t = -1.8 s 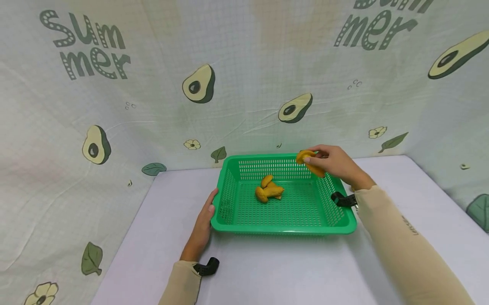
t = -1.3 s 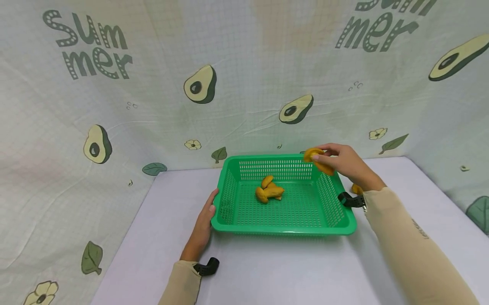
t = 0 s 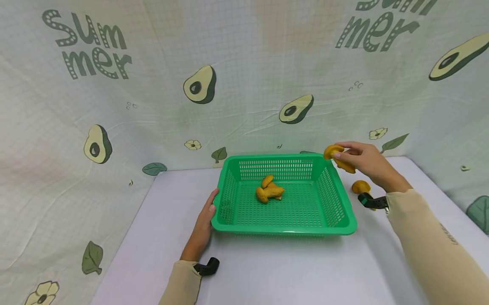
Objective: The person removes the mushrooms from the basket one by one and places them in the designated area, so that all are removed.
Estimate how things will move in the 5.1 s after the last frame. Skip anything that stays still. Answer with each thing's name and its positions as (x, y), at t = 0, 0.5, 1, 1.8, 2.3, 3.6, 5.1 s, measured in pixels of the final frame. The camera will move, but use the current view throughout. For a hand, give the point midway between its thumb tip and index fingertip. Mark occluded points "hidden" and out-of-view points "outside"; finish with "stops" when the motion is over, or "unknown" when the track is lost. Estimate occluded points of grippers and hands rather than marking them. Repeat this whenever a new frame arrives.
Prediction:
yellow toy mushroom: (339, 158) (352, 159) (361, 162) (373, 170) (380, 176) (389, 191) (385, 194)
right hand: (340, 150) (353, 151) (363, 153) (374, 162) (383, 170) (396, 183) (396, 188)

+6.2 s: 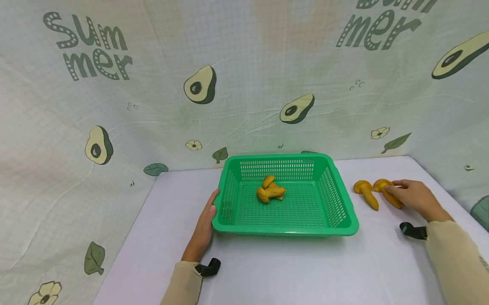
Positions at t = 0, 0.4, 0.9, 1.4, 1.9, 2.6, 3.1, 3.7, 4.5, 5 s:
right hand: (399, 188) (400, 187) (406, 173) (375, 154) (343, 149) (318, 148) (301, 151) (281, 160) (275, 180) (271, 189)

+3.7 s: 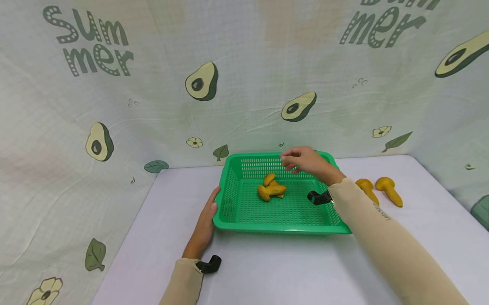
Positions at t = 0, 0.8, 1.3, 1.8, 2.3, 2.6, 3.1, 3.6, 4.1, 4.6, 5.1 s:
yellow toy mushroom: (271, 191) (271, 191) (271, 191) (270, 192) (271, 193) (272, 188) (274, 180) (274, 179) stops
right hand: (283, 158) (276, 178) (272, 187) (271, 190) (274, 192) (276, 189) (278, 180) (275, 176) (274, 174) stops

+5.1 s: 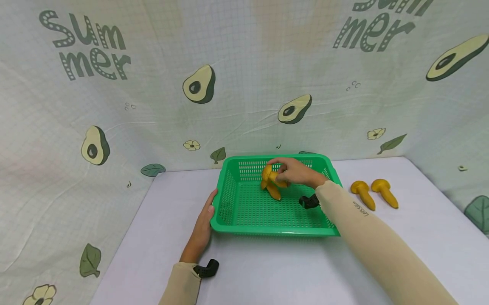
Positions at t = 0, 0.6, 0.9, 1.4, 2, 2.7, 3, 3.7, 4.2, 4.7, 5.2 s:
yellow toy mushroom: (274, 178) (276, 175) (276, 174) (276, 174) (276, 175) (276, 172) (276, 170) (277, 165) (288, 159) (306, 158) (326, 158)
right hand: (273, 172) (274, 170) (275, 170) (274, 170) (274, 171) (276, 167) (277, 165) (278, 159) (290, 153) (309, 152) (331, 152)

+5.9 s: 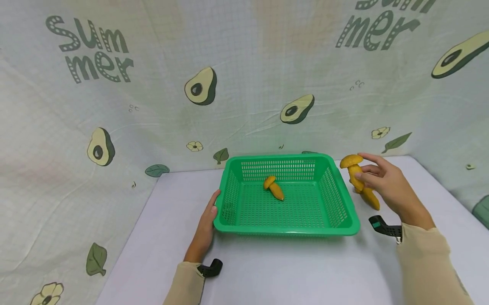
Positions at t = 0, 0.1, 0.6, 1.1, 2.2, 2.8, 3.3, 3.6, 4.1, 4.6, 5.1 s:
yellow toy mushroom: (355, 171) (356, 173) (366, 186) (377, 198) (387, 218) (388, 223) stops
right hand: (362, 164) (365, 166) (374, 178) (385, 190) (396, 211) (395, 215) (396, 213) (398, 212) (403, 212) (412, 207) (404, 198)

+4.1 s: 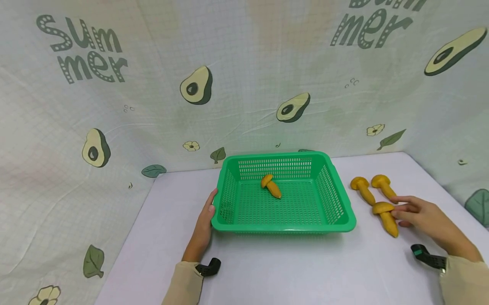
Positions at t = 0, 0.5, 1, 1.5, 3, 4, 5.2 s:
right hand: (398, 207) (407, 202) (399, 194) (387, 195) (326, 163) (283, 167) (270, 181)

